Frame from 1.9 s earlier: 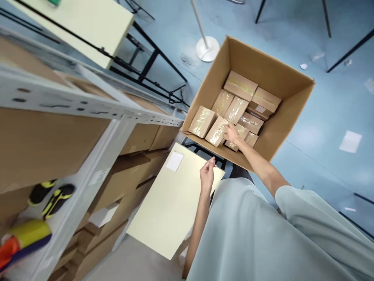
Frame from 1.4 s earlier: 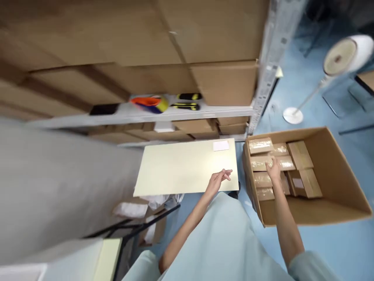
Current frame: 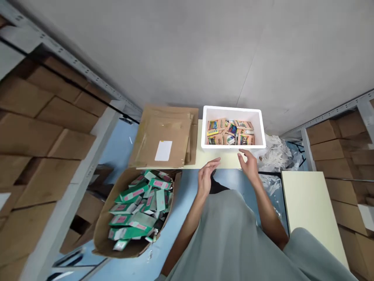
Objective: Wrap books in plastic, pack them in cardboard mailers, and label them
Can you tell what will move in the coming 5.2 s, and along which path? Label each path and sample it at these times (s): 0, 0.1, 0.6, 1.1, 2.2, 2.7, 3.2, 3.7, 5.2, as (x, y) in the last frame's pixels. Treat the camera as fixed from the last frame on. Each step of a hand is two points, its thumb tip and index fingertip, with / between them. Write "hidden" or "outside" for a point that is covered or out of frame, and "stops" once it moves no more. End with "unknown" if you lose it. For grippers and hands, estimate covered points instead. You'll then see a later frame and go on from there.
left hand: (211, 166)/(220, 165) (212, 150)/(220, 148) (216, 142)/(216, 147) stops
right hand: (239, 153)/(237, 150) (233, 143)/(232, 141) (225, 135)/(227, 140) (226, 136)/(227, 140) (226, 133)/(228, 140) (226, 134)/(228, 140) (235, 130)/(246, 125) (230, 127)/(233, 125) (235, 127)/(232, 127)

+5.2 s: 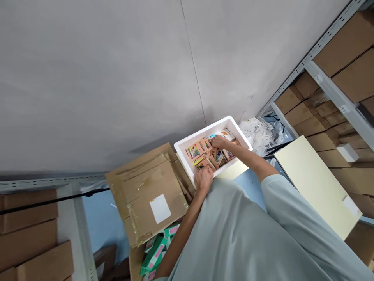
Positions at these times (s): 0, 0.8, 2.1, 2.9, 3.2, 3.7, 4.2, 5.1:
paperback cookbook with colorful cover: (217, 138) (237, 155) (373, 210) outside outside outside outside outside
left hand: (207, 168)/(209, 171) (224, 159)/(226, 158) outside/(356, 204) outside outside/(373, 166) outside outside outside/(370, 157)
right hand: (217, 142)/(214, 143) (247, 155)/(237, 153) outside outside outside outside outside outside

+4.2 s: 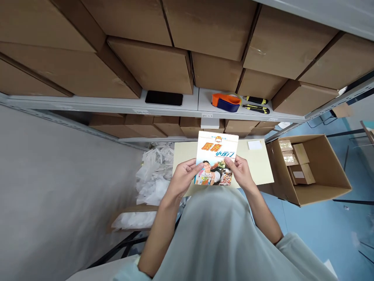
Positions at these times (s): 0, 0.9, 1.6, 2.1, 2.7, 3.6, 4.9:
paperback cookbook with colorful cover: (216, 158) (216, 159) (212, 155) (214, 160) (227, 157) (200, 161) (185, 155)
left hand: (206, 162)/(207, 157) (206, 171)/(200, 160) (209, 170)/(207, 164) (198, 164)/(194, 158) (223, 174)/(227, 171) (181, 167)/(177, 163) (172, 200)/(175, 197)
right hand: (225, 158)/(219, 157) (222, 166)/(220, 172) (214, 172)/(216, 157) (227, 161)/(218, 159) (220, 150)/(215, 147) (211, 162)/(211, 157) (171, 189)/(175, 188)

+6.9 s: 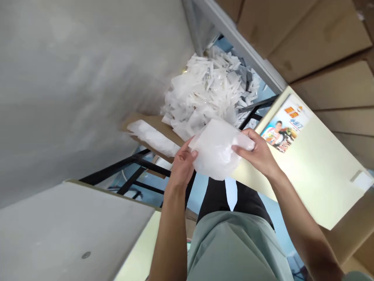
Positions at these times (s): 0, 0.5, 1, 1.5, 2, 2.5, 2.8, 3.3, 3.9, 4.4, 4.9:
paperback cookbook with colorful cover: (286, 124) (286, 124) (286, 124) (286, 124) (286, 124) (286, 124) (286, 124) (298, 125) (325, 183) (322, 180) (317, 176)
translucent white plastic wrapping sheet: (218, 148) (310, 171) (311, 166) (314, 175) (323, 174) (309, 172) (316, 173) (316, 173) (316, 173) (316, 173) (334, 179)
left hand: (199, 150)/(201, 140) (296, 169)/(291, 169) (303, 170)/(298, 172) (289, 163)/(283, 162) (318, 174)/(319, 163) (310, 169)/(309, 154) (299, 151)/(300, 136) (307, 134)/(297, 132) (315, 184)/(311, 181) (301, 167)/(294, 162) (340, 192)/(340, 186)
right hand: (233, 146)/(237, 141) (325, 169)/(331, 160) (299, 169)/(298, 166) (334, 186)/(326, 187) (322, 176)/(328, 166) (315, 175)/(324, 166) (305, 162)/(315, 149) (293, 141)/(292, 132) (331, 191)/(327, 188) (329, 188)/(324, 185) (323, 184)/(321, 178)

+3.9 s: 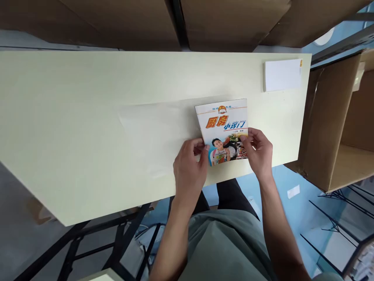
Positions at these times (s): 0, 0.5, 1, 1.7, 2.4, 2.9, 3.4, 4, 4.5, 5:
paperback cookbook with colorful cover: (224, 132) (220, 130) (214, 128) (217, 129) (131, 155) outside (22, 118) outside stops
translucent white plastic wrapping sheet: (178, 136) (178, 136) (197, 129) (216, 127) (121, 154) outside (15, 116) outside stops
left hand: (206, 146)/(205, 145) (159, 144)/(142, 146) (212, 146)/(193, 142) (207, 138)/(196, 128) (108, 161)/(126, 146) outside outside outside outside outside
right hand: (241, 136)/(240, 131) (237, 134)/(236, 131) (233, 130)/(230, 123) (237, 126)/(234, 134) (154, 145)/(165, 128) (12, 117)/(28, 112) (32, 111)/(54, 107) unknown

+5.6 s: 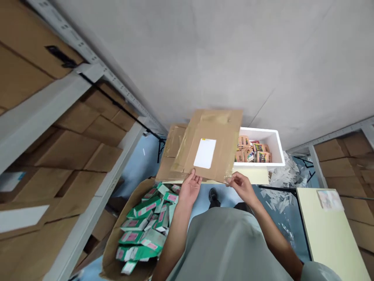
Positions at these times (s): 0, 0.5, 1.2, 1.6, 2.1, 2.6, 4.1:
brown cardboard mailer with white label: (209, 144) (299, 185) (344, 246) (352, 252) (352, 250) (350, 248) (353, 253)
left hand: (196, 169)/(193, 170) (303, 180)/(294, 176) (369, 229)/(357, 221) (369, 231)/(368, 226) outside/(367, 229) outside outside/(373, 245)
right hand: (227, 179)/(230, 183) (360, 230)/(359, 227) outside outside outside outside outside

